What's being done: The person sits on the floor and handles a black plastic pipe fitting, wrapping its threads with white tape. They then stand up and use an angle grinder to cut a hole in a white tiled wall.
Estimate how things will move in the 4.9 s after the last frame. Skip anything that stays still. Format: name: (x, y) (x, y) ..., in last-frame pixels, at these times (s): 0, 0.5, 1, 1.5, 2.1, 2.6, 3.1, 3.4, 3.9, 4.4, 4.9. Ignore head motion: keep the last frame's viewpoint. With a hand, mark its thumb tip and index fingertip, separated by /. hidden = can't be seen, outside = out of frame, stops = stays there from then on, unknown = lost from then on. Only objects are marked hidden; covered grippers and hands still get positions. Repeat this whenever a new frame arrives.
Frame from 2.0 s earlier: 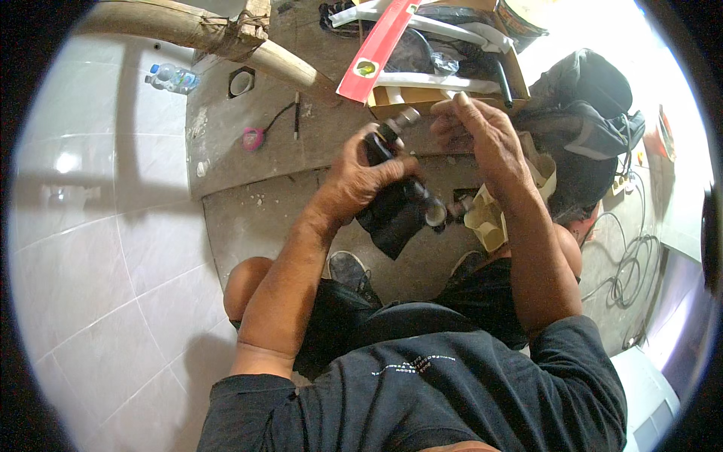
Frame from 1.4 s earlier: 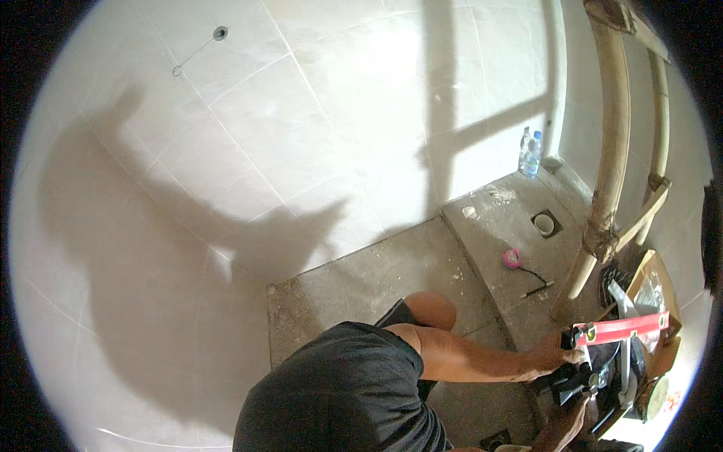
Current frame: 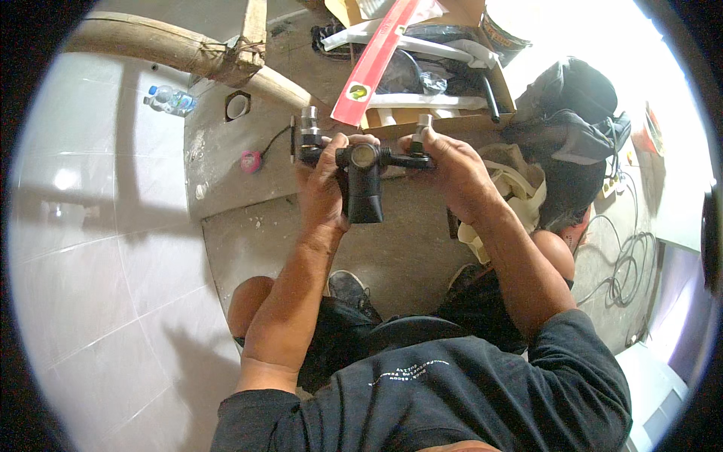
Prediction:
black faucet mixer body: (364, 172) (371, 174) (374, 176) (356, 174) (351, 172) (352, 175) (352, 174) (352, 174) (350, 175) (355, 176) (359, 181)
silver threaded pipe connector: (424, 124) (428, 126) (434, 124) (424, 123) (420, 121) (427, 125) (424, 124) (425, 125) (418, 128) (424, 126) (447, 119)
left hand: (345, 136)/(352, 141) (346, 136)/(349, 143) (348, 137)/(356, 140) (336, 132)/(347, 136) (327, 131)/(354, 131) (336, 133)/(355, 136) (334, 132)/(349, 135) (336, 134)/(356, 139) (336, 135)/(355, 140) (336, 133)/(360, 135) (339, 132)/(370, 135)
right hand: (418, 140)/(406, 145) (425, 140)/(410, 139) (430, 136)/(406, 136) (429, 139)/(405, 136) (430, 136)/(406, 133) (424, 140)/(403, 141) (427, 137)/(404, 136) (426, 141)/(406, 141) (422, 144)/(404, 145) (429, 131)/(403, 135) (456, 110)/(430, 117)

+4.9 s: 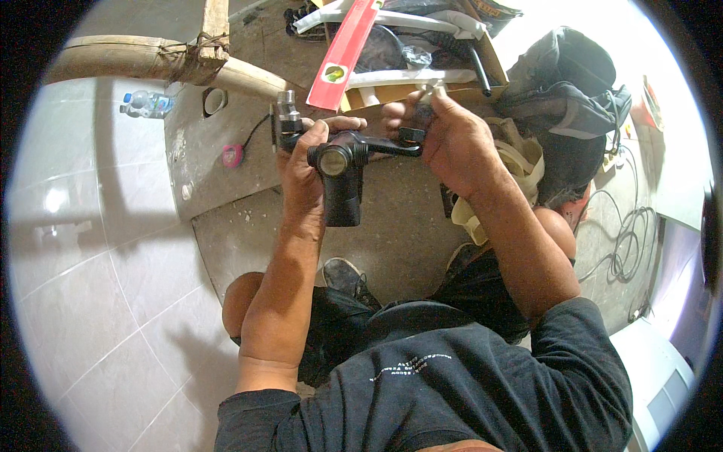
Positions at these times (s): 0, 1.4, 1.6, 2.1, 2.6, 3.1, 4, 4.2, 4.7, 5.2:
black faucet mixer body: (340, 169) (409, 47) stops
silver threaded pipe connector: (430, 96) (464, 59) (425, 85) (353, 163) (386, 187) (383, 173) (466, 178) (481, 179) (475, 196) (468, 213)
beige cloth tote bag: (511, 167) (511, 167) (511, 167) (511, 167) (511, 167) (511, 167) (507, 185) (525, 187) (527, 199) (516, 200)
black and grey backpack: (567, 104) (567, 104) (567, 104) (567, 104) (574, 109) (571, 134) stops
left hand: (312, 121)/(346, 119) (371, 39)/(371, 40) (408, 59)/(421, 59) (349, 128)/(364, 135) (398, 156)/(401, 156) (401, 175)/(401, 165) (490, 185)/(482, 178) (500, 183)/(495, 177) (488, 238)/(482, 228) (494, 225)/(472, 216)
right hand: (439, 85)/(411, 95) (459, 72)/(466, 68) (436, 92)/(446, 75) (562, 102)/(585, 75) (545, 140)/(550, 123) (581, 147)/(581, 155) (534, 236)/(518, 221) (564, 238)/(551, 222) (566, 238)/(568, 221) (527, 204)/(529, 185)

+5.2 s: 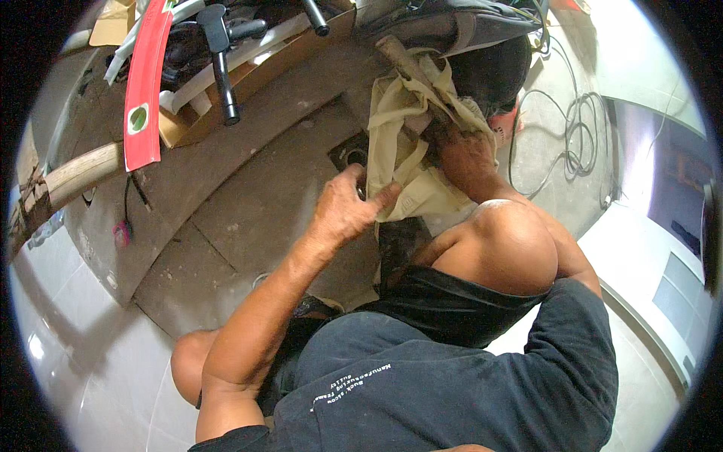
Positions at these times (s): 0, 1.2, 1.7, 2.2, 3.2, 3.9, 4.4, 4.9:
silver threaded pipe connector: (361, 184) hidden (370, 155) (329, 166) hidden hidden (393, 134) (362, 114)
beige cloth tote bag: (420, 141) (434, 135) (427, 133) (417, 140) (418, 132) (426, 120) (471, 138) (446, 133)
white thread seal tape spool: hidden hidden hidden (476, 119) (390, 162) (421, 127) (426, 136) (432, 146)
pink tape spool cover: hidden hidden hidden (477, 124) (389, 167) (417, 130) (417, 135) (418, 141)
left hand: (397, 190)/(371, 183) (400, 166)/(378, 158) (390, 156)/(376, 150) (354, 154)/(344, 149) (386, 107)/(380, 99) (405, 67)/(413, 57) (430, 134)/(437, 115) (406, 112)/(409, 80)
right hand: (439, 136)/(435, 113) (440, 145)/(440, 120) (439, 149)/(439, 131) (472, 122)/(470, 100) (411, 158)/(403, 142) (475, 117)/(484, 95) (505, 163)/(520, 119) (441, 122)/(455, 105)

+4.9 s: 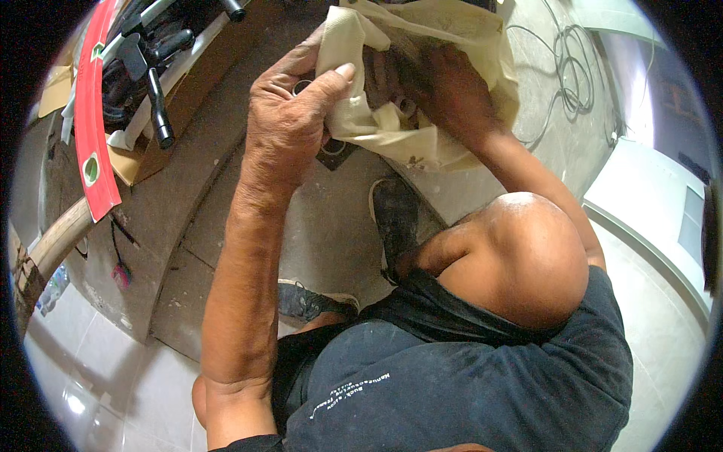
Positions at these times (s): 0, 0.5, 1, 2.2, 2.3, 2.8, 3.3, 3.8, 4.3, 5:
silver threaded pipe connector: (302, 89) (301, 102) (338, 156) (103, 293) (101, 295) (130, 272) (152, 275) (138, 287) (139, 297) (135, 302)
beige cloth tote bag: (418, 88) (428, 97) (401, 125) (378, 85) stops
white thread seal tape spool: (404, 106) (395, 108) (400, 112) (116, 216) (113, 222) (145, 237) (130, 232) (138, 247) (141, 242) (151, 266)
pink tape spool cover: (387, 104) (389, 109) hidden (111, 218) (107, 225) (133, 228) (126, 230) (131, 240) (134, 237) (142, 260)
left hand: (352, 71)/(350, 35) (349, 84)/(334, 20) (365, 150)/(357, 117) (92, 271)/(85, 211) (91, 269)/(83, 218) (123, 258)/(126, 240) (113, 258)/(121, 230) (127, 263)/(123, 240) (124, 268)/(115, 249) (138, 273)/(121, 258)
right hand: (412, 77)/(423, 55) (437, 69)/(451, 53) (429, 112)/(431, 91) (94, 196)/(92, 177) (96, 204)/(94, 184) (134, 248)/(128, 224) (143, 225)/(118, 228) (148, 276)/(135, 231) (155, 261)/(144, 223) (132, 290)/(119, 260)

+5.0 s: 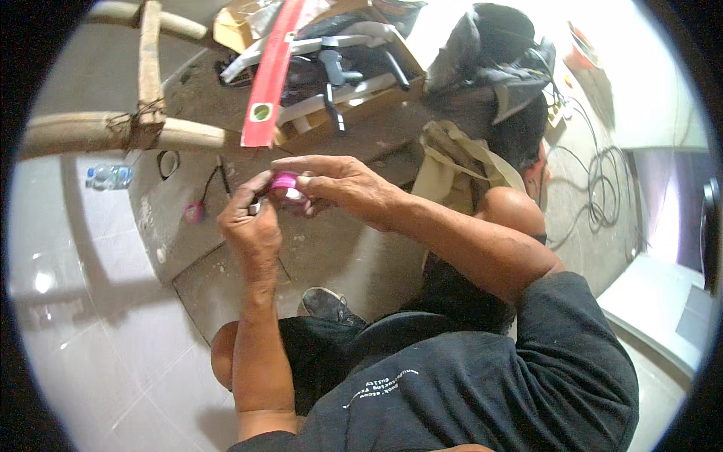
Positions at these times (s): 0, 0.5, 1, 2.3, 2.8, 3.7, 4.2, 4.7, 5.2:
silver threaded pipe connector: (255, 207) (282, 200) hidden (296, 189) (297, 202) (281, 213) (268, 221) (241, 220) (246, 218)
white thread seal tape spool: (290, 192) (320, 176) (329, 179) (328, 168) (328, 163) (448, 78) (306, 190) (286, 180) (275, 191)
pink tape spool cover: (286, 184) (315, 181) (317, 183) (317, 162) (300, 162) hidden hidden hidden hidden
left hand: (276, 190)/(272, 172) (314, 180)/(303, 168) (303, 164)/(319, 158) (316, 169)/(316, 174) (296, 164)/(297, 170) (431, 183)/(429, 171) (315, 208)/(296, 166) (276, 201)/(256, 178) (266, 202)/(258, 182)
right hand: (298, 182)/(280, 168) (327, 191)/(310, 165) (323, 207)/(323, 162) (326, 193)/(327, 142) (330, 177)/(330, 146) (473, 70)/(446, 56) (325, 151)/(305, 172) (288, 186)/(280, 164) (285, 218)/(267, 166)

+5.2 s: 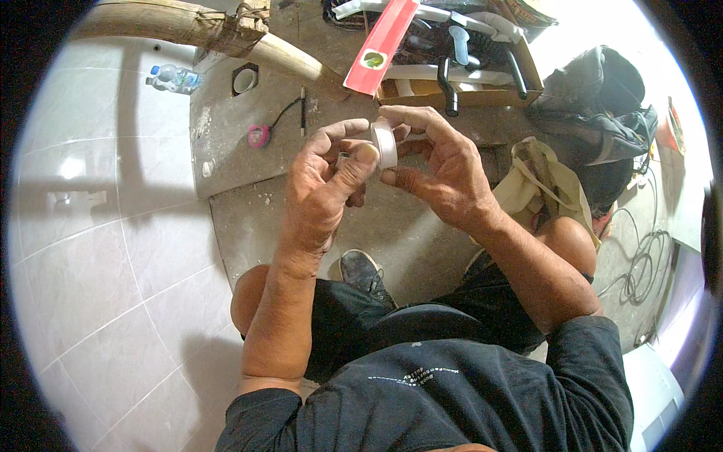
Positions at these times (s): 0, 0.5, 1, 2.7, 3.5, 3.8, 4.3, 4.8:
silver threaded pipe connector: (341, 162) (338, 175) (322, 167) (368, 139) (410, 164) (417, 167) (400, 161) (389, 152)
white thread seal tape spool: (384, 146) (389, 153) (389, 150) (440, 103) (427, 138) (431, 129) (442, 110) (426, 108)
left hand: (375, 154)/(365, 129) (378, 151)/(369, 142) (360, 142)/(357, 139) (381, 148)/(378, 126) (407, 152)/(418, 148) (416, 164)/(422, 156) (417, 171)/(415, 143) (396, 156)/(400, 127)
right hand: (385, 178)/(384, 116) (387, 180)/(381, 126) (397, 175)/(383, 126) (448, 99)/(439, 66) (431, 123)/(401, 103) (432, 115)/(405, 97) (440, 96)/(416, 81) (435, 101)/(422, 84)

